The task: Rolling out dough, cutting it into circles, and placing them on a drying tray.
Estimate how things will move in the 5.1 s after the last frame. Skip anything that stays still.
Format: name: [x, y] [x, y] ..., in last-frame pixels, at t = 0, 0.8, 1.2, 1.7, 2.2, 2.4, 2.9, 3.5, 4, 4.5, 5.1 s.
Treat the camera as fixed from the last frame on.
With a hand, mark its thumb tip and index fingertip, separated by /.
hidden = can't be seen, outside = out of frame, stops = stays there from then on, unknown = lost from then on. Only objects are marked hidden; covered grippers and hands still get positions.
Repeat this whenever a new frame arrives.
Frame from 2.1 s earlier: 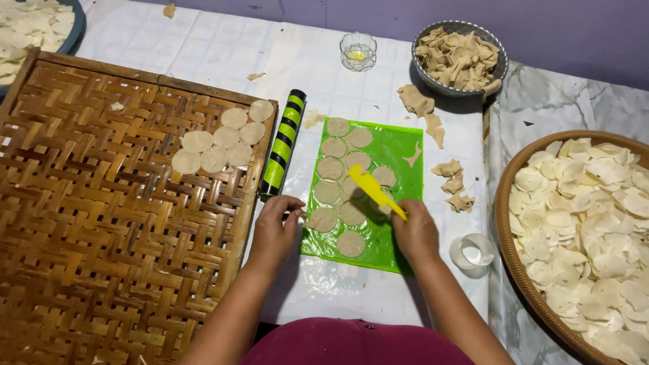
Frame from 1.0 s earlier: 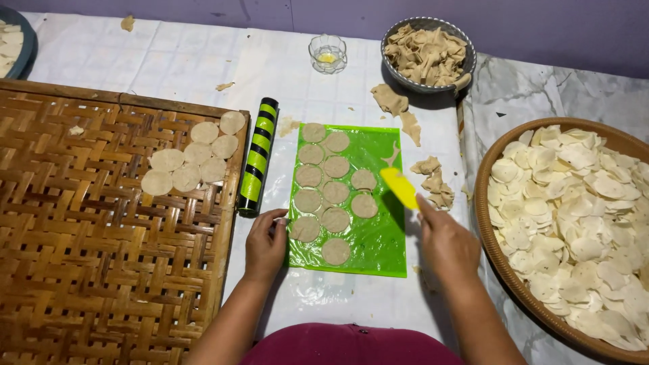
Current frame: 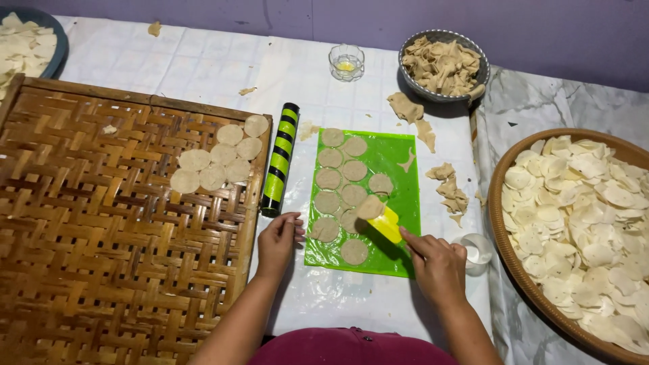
yellow plastic spatula: [384, 222] [322, 232] [339, 231] [370, 212] [378, 164] [374, 161] [370, 157] [317, 185] [319, 190] [363, 199] [390, 184]
dough circle: [369, 208] [228, 189] [205, 137] [202, 136] stops
dough circle: [354, 146] [354, 146] [354, 146] [354, 146] [354, 146] [354, 146] [354, 146] [299, 183] [251, 167] [218, 118] [208, 115]
left hand: [293, 222]/[300, 216] [213, 192]/[216, 183] [190, 134]/[193, 130] [186, 133]/[184, 139] [251, 167]/[240, 144] [263, 185]/[251, 165] [269, 198]/[260, 175] [268, 176]/[284, 178] [238, 166]/[242, 161] [206, 114]/[207, 112] [203, 114]/[179, 88]
right hand: [408, 249]/[401, 233] [352, 265]/[341, 241] [365, 266]/[358, 242] [394, 245]/[389, 226] [405, 175]/[391, 176] [402, 168]/[388, 170] [390, 169]/[381, 166] [342, 202]/[334, 193] [347, 212]/[340, 195] [391, 227]/[384, 211] [411, 209]/[408, 197]

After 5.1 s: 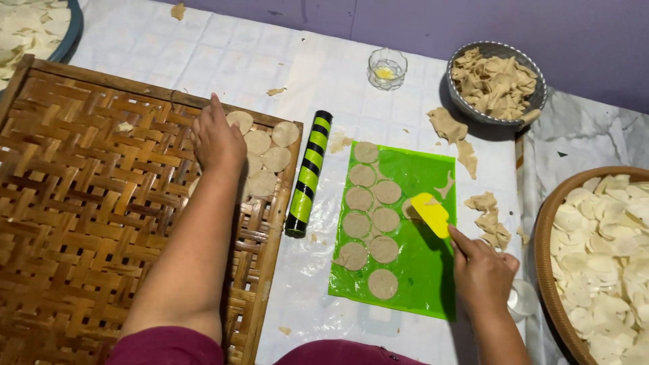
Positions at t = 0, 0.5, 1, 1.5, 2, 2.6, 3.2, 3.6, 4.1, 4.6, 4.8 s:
yellow plastic spatula: [431, 214] [395, 162] [386, 158] [347, 201] [346, 201] [402, 217] [447, 249] [417, 243] [417, 265] [443, 232] [439, 227]
dough circle: [366, 152] [366, 152] [366, 152] [320, 197] [249, 160] [211, 131] [217, 128] stops
left hand: [234, 125]/[210, 96] [343, 230]/[346, 208] [321, 234]/[322, 214] [300, 185]/[312, 196] [235, 164]/[239, 156] [196, 128]/[197, 125] [219, 142]/[198, 117] [331, 263]/[336, 242] [337, 271]/[333, 251] stops
right hand: [453, 245]/[451, 230] [422, 171]/[408, 167] [408, 166]/[398, 163] [377, 220]/[368, 207] [374, 225]/[369, 206] [435, 247]/[428, 232] [472, 279]/[470, 263] [442, 276]/[434, 259] [449, 292]/[434, 276] [472, 257]/[450, 247] [466, 250]/[444, 241]

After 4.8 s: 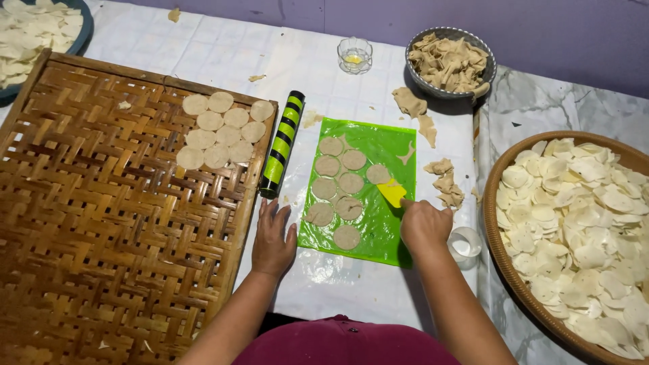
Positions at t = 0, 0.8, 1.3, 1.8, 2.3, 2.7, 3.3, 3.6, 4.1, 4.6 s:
yellow plastic spatula: [392, 192] [330, 217] [319, 215] [342, 209] [394, 185] [379, 180] [368, 164] [324, 199] [288, 203] [294, 193]
dough circle: [377, 173] [313, 210] [232, 194] [211, 184] [203, 181] stops
dough circle: [353, 159] [353, 159] [353, 159] [353, 159] [353, 159] [353, 159] [356, 149] [305, 190] [271, 194] [217, 162]
left hand: [294, 226]/[289, 209] [294, 208]/[301, 204] [232, 198]/[229, 183] [190, 180]/[182, 162] [184, 176]/[173, 159] [172, 177]/[159, 163] [246, 184]/[245, 168] [284, 179]/[296, 190] [256, 195]/[258, 191] [208, 162]/[209, 157]
right hand: [415, 210]/[398, 206] [363, 246]/[347, 226] [351, 247]/[337, 224] [368, 242]/[358, 223] [412, 216]/[409, 202] [401, 197]/[390, 194] [386, 189]/[383, 181] [358, 222]/[340, 206] [319, 226]/[306, 208] [325, 222]/[311, 202]

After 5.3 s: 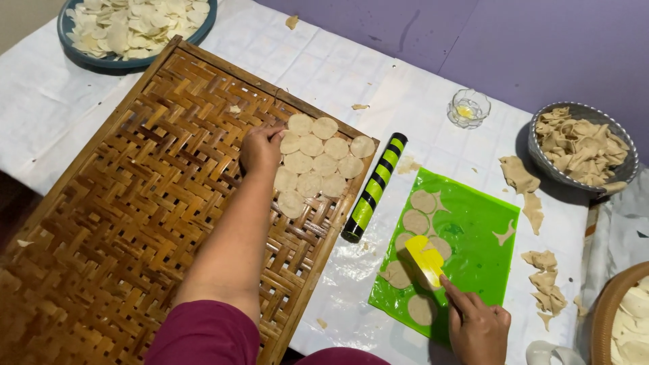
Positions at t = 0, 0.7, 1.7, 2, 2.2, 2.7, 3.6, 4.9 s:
yellow plastic spatula: [426, 260] [459, 222] [489, 242] [433, 223] [414, 221] [513, 243] [468, 272] [494, 321]
small dough scrap: [439, 202] [439, 202] [478, 221] [417, 200] [394, 204] [385, 254] stops
left hand: [281, 138]/[283, 136] [323, 186]/[318, 161] [331, 267]/[335, 245] [333, 266]/[338, 244] [333, 263]/[337, 243] [335, 260]/[335, 239] [350, 264]/[355, 248] [500, 292]/[513, 278]
right hand: [450, 305]/[444, 279] [485, 253]/[472, 241] [501, 277]/[509, 257] [442, 259]/[447, 250] [437, 254]/[436, 248] [520, 285]/[517, 287] [491, 306]/[492, 291] [521, 356]/[515, 335]

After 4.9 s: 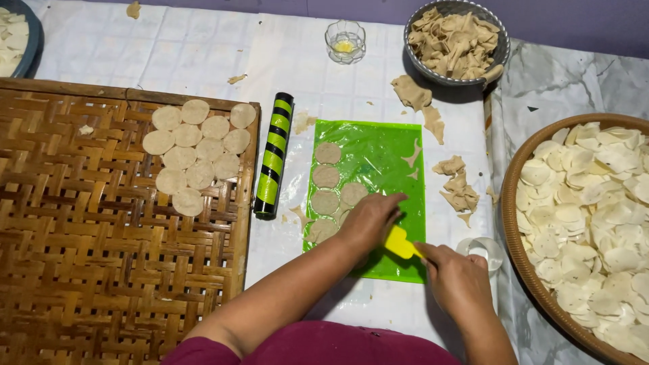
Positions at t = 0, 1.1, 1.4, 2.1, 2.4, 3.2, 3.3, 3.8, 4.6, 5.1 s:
yellow plastic spatula: [400, 242] [354, 211] [341, 218] [361, 215] [367, 200] [339, 162] [330, 165] [296, 201] [348, 189] [352, 190]
dough circle: [354, 194] [332, 202] [318, 205] [161, 168] [154, 165] [142, 166] stops
dough circle: [328, 153] [328, 153] [328, 153] [328, 153] [328, 153] [317, 155] [308, 158] [267, 195] [151, 189] [145, 187]
left hand: [396, 214]/[403, 198] [314, 196]/[324, 208] [307, 207]/[308, 202] [145, 173]/[145, 166] [136, 165]/[136, 164] [225, 193]/[219, 179] [249, 192]/[255, 185] [255, 197]/[255, 192] [131, 185]/[136, 182] [121, 181]/[105, 172]
right hand: [426, 263]/[419, 247] [386, 233]/[376, 219] [371, 238]/[366, 225] [392, 239]/[388, 227] [394, 222]/[391, 212] [365, 179]/[357, 170] [357, 184]/[350, 174] [325, 219]/[318, 205] [376, 211]/[373, 201] [383, 202]/[373, 198]

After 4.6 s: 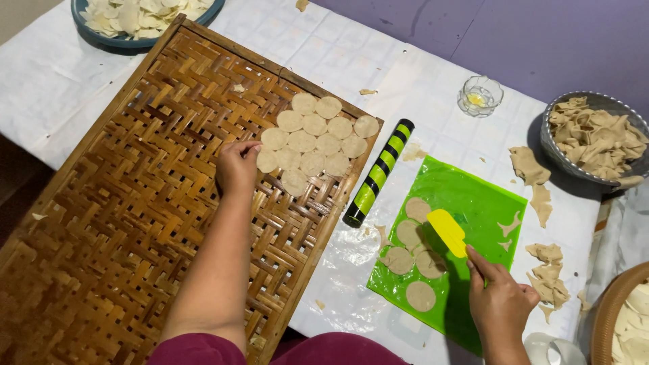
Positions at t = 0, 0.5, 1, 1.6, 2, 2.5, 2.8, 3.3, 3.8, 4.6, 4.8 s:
yellow plastic spatula: [447, 231] [443, 231] [426, 218] [407, 222] [432, 231] [471, 241] [469, 245] [459, 252] [444, 256] [493, 273] [483, 294]
dough circle: [418, 209] [418, 209] [405, 205] [339, 178] [288, 106] [272, 95] [277, 99] stops
left hand: [255, 150]/[259, 149] [245, 143]/[237, 130] [352, 205]/[356, 195] [332, 177]/[332, 170] [275, 103]/[279, 100] [261, 93]/[262, 94] [264, 97]/[243, 74] [367, 224]/[373, 207] [387, 269]/[398, 254] [389, 272]/[397, 253] [385, 274]/[393, 253]
right hand: [471, 265]/[470, 254] [474, 257]/[463, 248] [451, 247]/[444, 236] [435, 257]/[431, 237] [458, 266]/[455, 251] [493, 277]/[494, 265] [496, 285]/[493, 268] [490, 288]/[480, 272] [480, 283]/[471, 269] [508, 315]/[504, 297] [511, 338]/[508, 317]

